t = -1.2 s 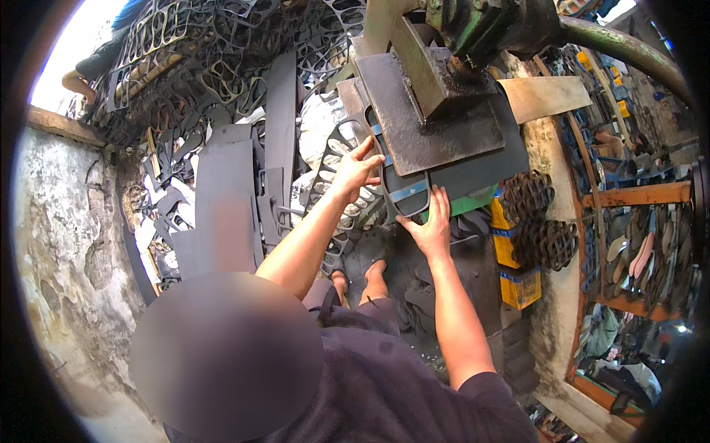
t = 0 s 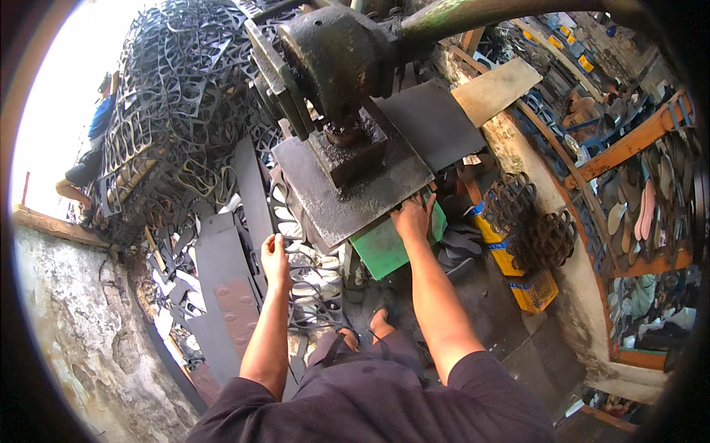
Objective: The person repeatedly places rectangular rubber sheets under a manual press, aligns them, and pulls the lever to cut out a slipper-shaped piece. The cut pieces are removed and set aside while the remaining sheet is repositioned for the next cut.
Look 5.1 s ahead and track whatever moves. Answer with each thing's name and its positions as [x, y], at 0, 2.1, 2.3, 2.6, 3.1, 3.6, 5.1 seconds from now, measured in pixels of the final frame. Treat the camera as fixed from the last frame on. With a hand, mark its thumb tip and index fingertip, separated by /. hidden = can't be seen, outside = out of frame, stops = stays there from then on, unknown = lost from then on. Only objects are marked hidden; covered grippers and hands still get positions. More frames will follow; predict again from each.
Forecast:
dark rubber sheet: [422, 131] [443, 150] [443, 150] [399, 225] [405, 217] [401, 224] [371, 249]
sole-shaped cutting die with blue crossbars: hidden hidden [317, 229] [306, 244] [222, 298] [381, 297] [425, 131]
left hand: [279, 233]/[276, 232] [381, 217]/[347, 212] [344, 253]/[307, 259] [307, 227]/[292, 225] [258, 307]/[205, 260] [385, 318]/[374, 277] [302, 261]/[298, 253]

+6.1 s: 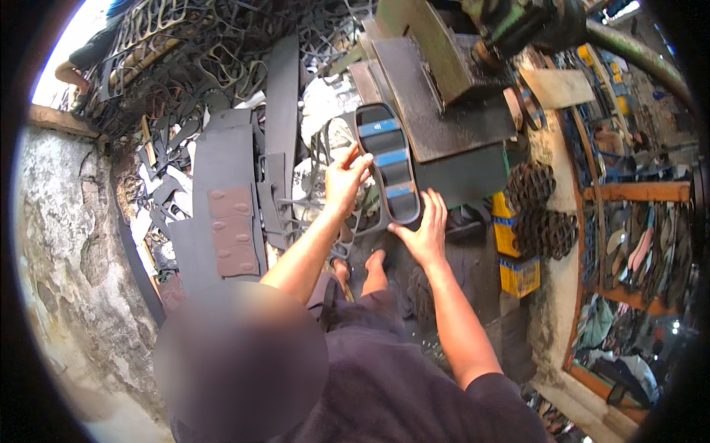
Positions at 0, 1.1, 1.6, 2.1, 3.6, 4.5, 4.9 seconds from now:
dark rubber sheet: [449, 177] [499, 118] [528, 95] [528, 95] [441, 180] [435, 179] [404, 186]
sole-shaped cutting die with blue crossbars: [529, 105] [529, 105] [529, 105] [529, 105] [529, 105] [520, 92] [500, 152]
sole-shaped cutting die with blue crossbars: [388, 163] [428, 155] hidden hidden [325, 158] [518, 96] [518, 96]
long metal press lever: [649, 61] [649, 61] [649, 61] [601, 123] [650, 63] stops
left hand: [369, 157]/[357, 144] [333, 127]/[323, 118] [593, 63]/[581, 11] [645, 226]/[641, 215] [373, 184]/[307, 135] [377, 161]/[370, 156] [362, 179]/[363, 176]
right hand: [394, 226]/[425, 192] [455, 166]/[473, 150] [548, 147]/[557, 140] [591, 203]/[607, 205] [412, 210]/[428, 173] [513, 110]/[523, 117] [475, 221]/[492, 196]

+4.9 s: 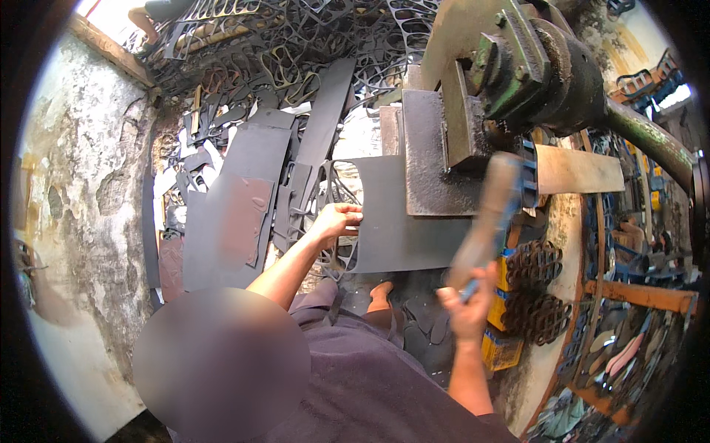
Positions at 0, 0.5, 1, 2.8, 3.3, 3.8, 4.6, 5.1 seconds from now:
dark rubber sheet: [399, 233] [430, 234] [448, 235] [469, 245] stops
sole-shaped cutting die with blue crossbars: [488, 227] [388, 206] [414, 204] hidden hidden hidden [342, 236] [378, 258]
long metal press lever: [660, 150] [660, 150] [660, 150] [536, 199] [586, 186] [676, 159] stops
left hand: [361, 215]/[364, 212] [368, 214]/[370, 209] [398, 201]/[396, 196] [501, 286]/[517, 277] [397, 225]/[399, 212] [418, 215]/[395, 166] [310, 288]/[291, 235] [386, 280]/[375, 225]
right hand: [445, 285]/[471, 267] [364, 250]/[387, 242] [418, 259]/[442, 242] [486, 280]/[516, 290] unknown

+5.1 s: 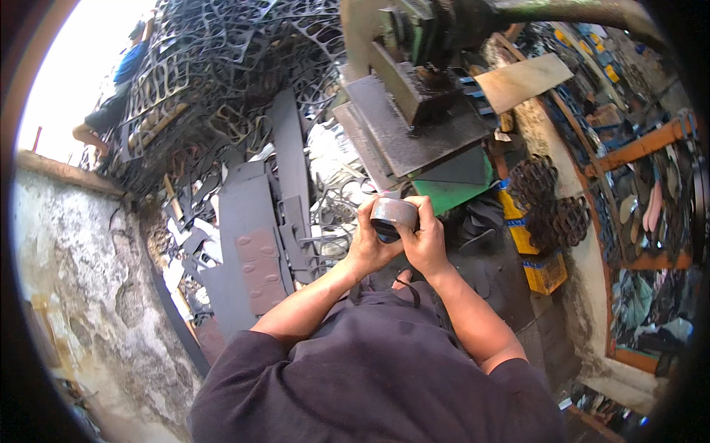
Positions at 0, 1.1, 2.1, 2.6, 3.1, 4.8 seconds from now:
dark rubber sheet: [455, 168] [430, 195] [426, 195] [432, 189] [433, 187] hidden
sole-shaped cutting die with blue crossbars: [393, 218] [462, 96] [500, 94] stops
sole-shaped cutting die with blue crossbars: [479, 100] [479, 100] [371, 167] [388, 170] [394, 172] hidden
long metal press lever: [593, 11] [593, 11] [593, 11] [593, 11] [593, 11] [507, 118]
left hand: [409, 238]/[376, 194] [393, 192]/[384, 183] [376, 186]/[376, 185] [386, 172]/[371, 164] [387, 174]/[373, 162] [508, 195]/[520, 181]
right hand: [387, 222]/[406, 199] [472, 118]/[479, 107] [391, 210]/[403, 195] [413, 227]/[432, 199] [425, 222]/[437, 197] [500, 202]/[523, 193]

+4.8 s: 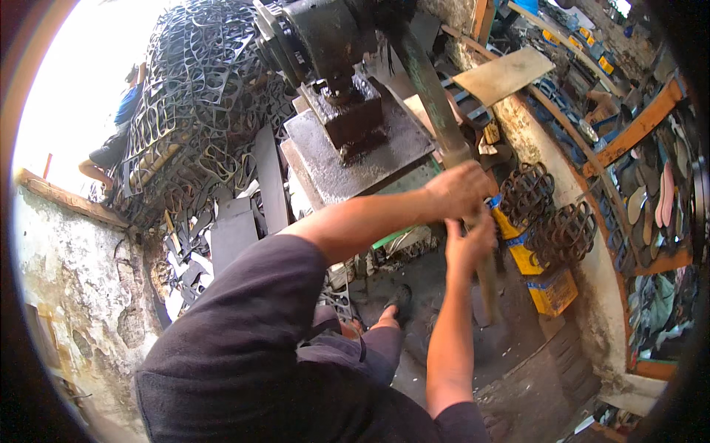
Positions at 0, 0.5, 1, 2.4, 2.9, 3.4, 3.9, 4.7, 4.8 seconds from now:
dark rubber sheet: hidden hidden [381, 210] [381, 210] [378, 216] [375, 221] [304, 244] [260, 281] [261, 281]
sole-shaped cutting die with blue crossbars: hidden hidden [353, 225] [321, 265] [393, 234] [442, 112] [436, 119] stops
long metal press lever: [444, 122] hidden hidden hidden hidden outside stops
left hand: [467, 215]/[481, 196] [349, 228]/[347, 218] [367, 222]/[327, 222] [342, 292]/[309, 243] [402, 232]/[362, 211] [364, 263]/[358, 251] [295, 290]/[292, 282] [233, 242]/[242, 251] [236, 243]/[243, 248]

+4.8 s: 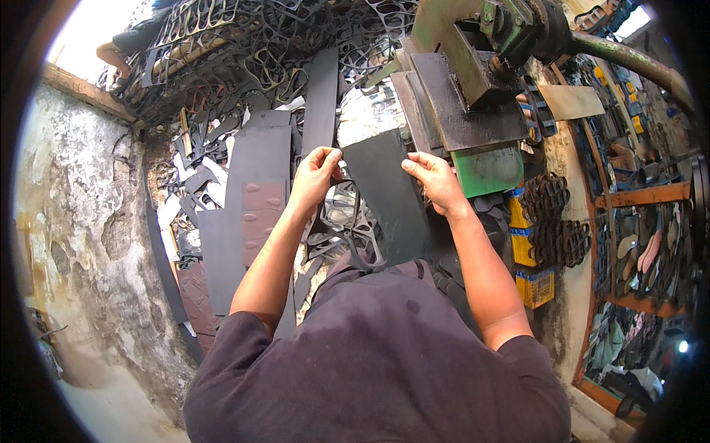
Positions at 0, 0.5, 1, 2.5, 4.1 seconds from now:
dark rubber sheet: [385, 199] [365, 209] [352, 256] [361, 263] [247, 289]
small rectangular rubber offcut: hidden hidden hidden [399, 196] [341, 156]
left hand: [339, 152]/[341, 159] [362, 191]/[356, 189] [349, 266]/[349, 260] [350, 306]/[333, 290] unknown
right hand: [402, 164]/[399, 160] [384, 187]/[389, 155] [390, 266]/[382, 252] [410, 306]/[431, 284] [348, 231]/[344, 228]

